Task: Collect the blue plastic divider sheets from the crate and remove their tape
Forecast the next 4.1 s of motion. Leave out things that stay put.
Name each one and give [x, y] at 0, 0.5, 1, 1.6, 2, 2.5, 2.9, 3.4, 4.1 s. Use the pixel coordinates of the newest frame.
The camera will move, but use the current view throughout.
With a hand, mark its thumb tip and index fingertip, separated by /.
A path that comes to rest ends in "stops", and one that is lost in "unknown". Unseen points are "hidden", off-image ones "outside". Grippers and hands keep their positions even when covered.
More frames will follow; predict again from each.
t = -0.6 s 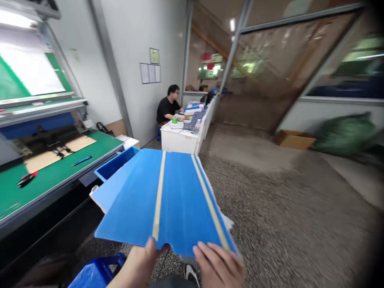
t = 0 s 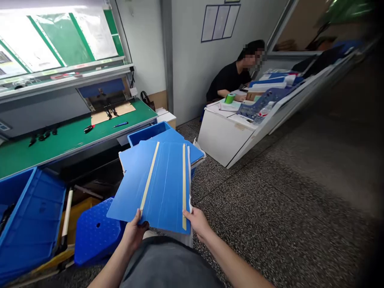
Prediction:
blue divider sheet with white liner: [157, 184] [158, 183] [156, 182] [146, 183] [145, 183] [143, 182] [144, 183] stops
strip of yellowish tape: [149, 178] [150, 177] [148, 180] [141, 178] [141, 179] [141, 177] [141, 179] stops
left hand: [144, 210]/[143, 209] [139, 210]/[139, 208] [136, 216]/[147, 216] [129, 217]/[143, 224] [129, 216]/[143, 223] [128, 214]/[142, 223] [130, 217]/[142, 224] [128, 216]/[143, 225] [131, 218]/[142, 228]

